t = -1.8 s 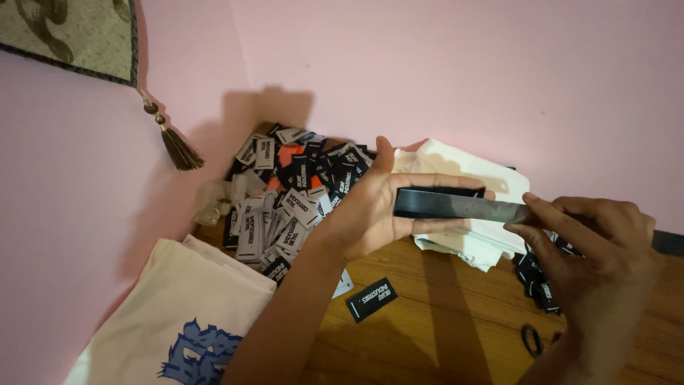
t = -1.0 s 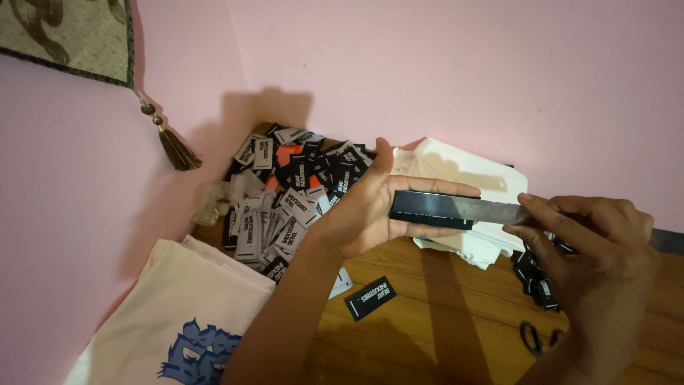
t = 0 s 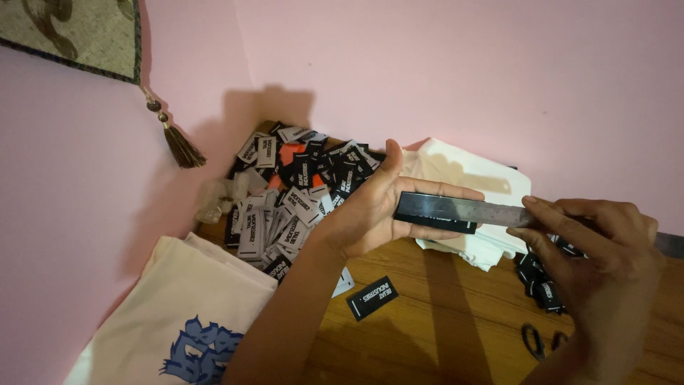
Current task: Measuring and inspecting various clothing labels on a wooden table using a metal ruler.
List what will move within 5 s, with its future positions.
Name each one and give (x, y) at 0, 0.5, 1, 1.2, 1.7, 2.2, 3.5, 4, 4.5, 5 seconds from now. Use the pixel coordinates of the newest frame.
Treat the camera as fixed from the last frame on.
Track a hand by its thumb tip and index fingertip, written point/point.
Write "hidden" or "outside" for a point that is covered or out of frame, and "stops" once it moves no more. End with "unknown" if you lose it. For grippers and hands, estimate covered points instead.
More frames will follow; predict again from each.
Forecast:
metal ruler: (529, 218) (530, 218) (539, 210) (540, 208) (545, 205) (550, 208) stops
black clothing label with white text: (436, 215) (436, 215) (425, 203) (428, 197) (429, 197) (433, 201) (438, 200) (438, 203) stops
left hand: (396, 143)/(433, 141) (400, 146)/(433, 143) (437, 191)/(452, 174) (442, 185)/(446, 161) (440, 177)/(435, 152) (444, 183)/(440, 153) (445, 182)/(437, 160) (445, 181)/(455, 157) (447, 179)/(468, 171) (448, 181)/(470, 171)
right hand: (518, 226)/(534, 198) (518, 225)/(534, 198) (528, 220)/(552, 194) (529, 217)/(554, 192) (535, 210)/(559, 190) (539, 215)/(563, 191) stops

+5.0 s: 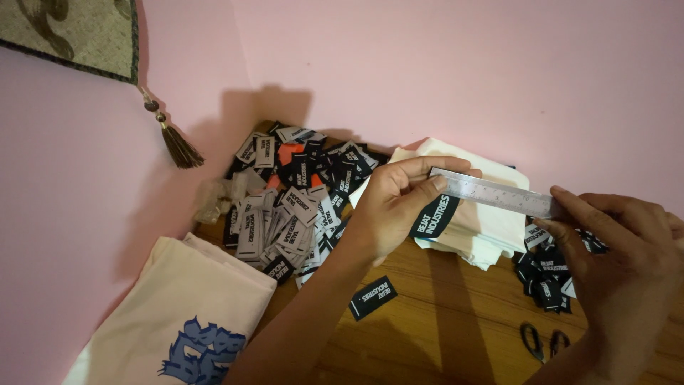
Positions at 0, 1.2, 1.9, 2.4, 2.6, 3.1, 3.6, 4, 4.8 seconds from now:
metal ruler: (550, 206) (547, 207) (547, 206) (549, 207) (550, 207) (551, 207) (550, 207) (555, 196) (547, 138)
black clothing label with white text: (439, 206) (438, 207) (437, 205) (438, 206) (439, 207) (438, 207) (439, 207) (424, 194) (429, 191)
left hand: (448, 180)/(469, 170) (445, 176)/(468, 168) (445, 175)/(467, 167) (446, 178)/(469, 167) (445, 177)/(469, 168) (443, 179)/(469, 169) (445, 179)/(470, 169) (434, 165)/(449, 153) (399, 165)/(411, 148)
right hand: (543, 212)/(560, 188) (542, 215)/(558, 187) (538, 215)/(554, 189) (542, 216)/(556, 188) (542, 214)/(555, 189) (539, 214)/(556, 189) (541, 214)/(556, 189) (515, 207)/(566, 160) (441, 212)/(433, 204)

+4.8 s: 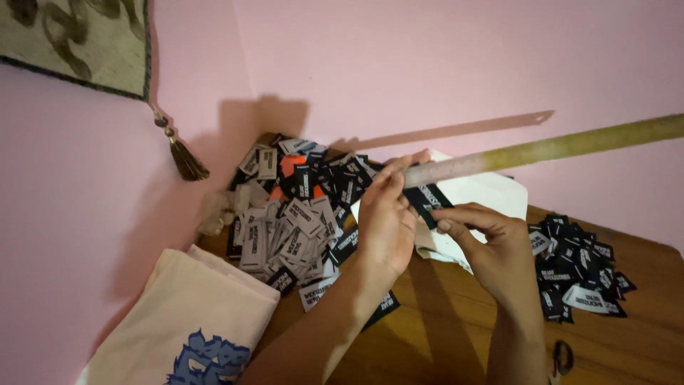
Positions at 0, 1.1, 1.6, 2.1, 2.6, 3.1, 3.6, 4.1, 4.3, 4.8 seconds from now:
metal ruler: (540, 150) (479, 167) (498, 262) (484, 267) (485, 265) (473, 265) (470, 266) (466, 271) (467, 271) (470, 276)
black clothing label with white text: (427, 201) hidden (351, 240) stops
black clothing label with white text: (382, 308) (382, 308) (382, 308) (379, 308) (386, 252) (385, 248) (384, 240) (397, 246) (398, 247) (401, 256)
left hand: (398, 176)/(410, 159) (354, 149)/(369, 139) (390, 212)/(384, 190) (394, 310)/(397, 296) (383, 241)/(378, 240) (377, 238)/(367, 229) (372, 234)/(376, 236) (396, 254)/(397, 251) (397, 253)/(398, 251) (394, 254)/(397, 258)
right hand: (439, 221)/(432, 214) (465, 247)/(465, 198) (497, 247)/(478, 234) (491, 257)/(476, 248) (480, 259)/(479, 253) (464, 259)/(461, 248) (458, 261)/(455, 249) (449, 259)/(446, 266) (450, 259)/(450, 272) (447, 276)/(448, 276)

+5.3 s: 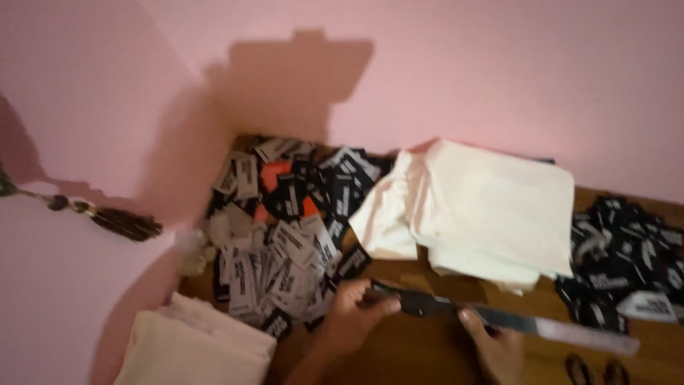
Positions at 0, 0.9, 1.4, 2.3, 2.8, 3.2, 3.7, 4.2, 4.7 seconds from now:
metal ruler: (500, 319) (499, 317) (498, 314) (498, 304) (497, 285) (473, 266) (472, 264) (485, 267) (483, 283)
black clothing label with white text: (407, 299) (403, 296) (394, 282) (392, 291) (383, 282) (359, 281) (352, 281) (378, 276) (376, 290)
left hand: (396, 297)/(398, 291) (397, 297)/(403, 291) (380, 282)/(397, 274) (387, 279)/(388, 268) (383, 268)/(384, 254) (358, 264)/(360, 251) (352, 262)/(356, 244) (372, 258)/(375, 250) (376, 267)/(380, 256)
right hand: (463, 309)/(466, 304) (462, 310)/(465, 309) (462, 301)/(474, 288) (451, 300)/(447, 316) outside unknown

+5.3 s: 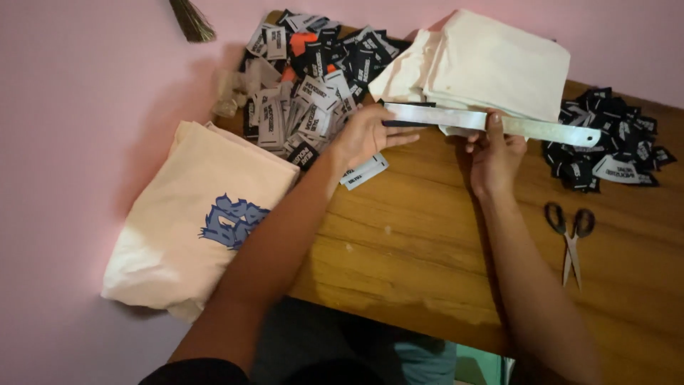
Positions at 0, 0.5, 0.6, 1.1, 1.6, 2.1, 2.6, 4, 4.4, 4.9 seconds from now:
metal ruler: (491, 122) (494, 124) (495, 124) (497, 124) (495, 126) (492, 124) (494, 124) (496, 124) (495, 124) (506, 125)
black clothing label with white text: (408, 113) (409, 123) (409, 124) (413, 123) (409, 127) (408, 128) (409, 126) (409, 126) (408, 125) (405, 121)
left hand: (397, 109)/(403, 106) (374, 89)/(406, 93) (373, 89)/(410, 95) (379, 87)/(413, 94) (374, 84)/(426, 110) (362, 79)/(425, 111) (361, 80)/(428, 112) (363, 78)/(428, 111) (363, 77)/(428, 111) (379, 86)/(403, 84)
right hand: (494, 114)/(487, 112) (497, 112)/(488, 119) (498, 112)/(492, 124) (500, 113)/(495, 123) (497, 112)/(493, 125) (495, 113)/(488, 127) (494, 112)/(492, 134) (494, 112)/(493, 120) (494, 111)/(492, 114) (505, 113)/(497, 122)

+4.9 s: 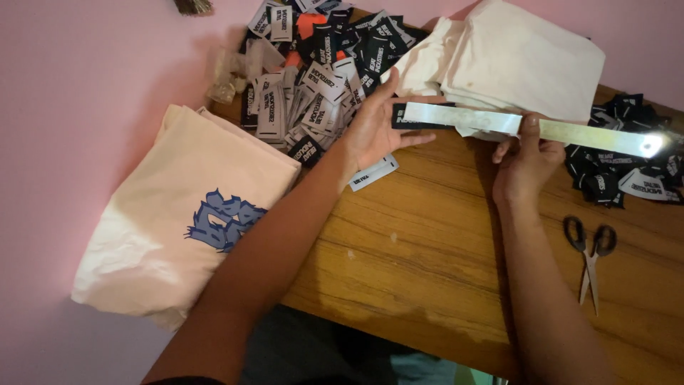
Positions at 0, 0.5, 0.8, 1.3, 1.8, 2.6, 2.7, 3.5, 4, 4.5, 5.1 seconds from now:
left hand: (397, 74)/(421, 75) (419, 105)/(420, 89) (418, 106)/(415, 88) (417, 104)/(413, 85) (418, 101)/(410, 90) (394, 72)/(411, 89) (387, 72)/(411, 92) (390, 74)/(411, 93) (418, 100)/(422, 95) (427, 99)/(421, 86) (420, 102)/(416, 97)

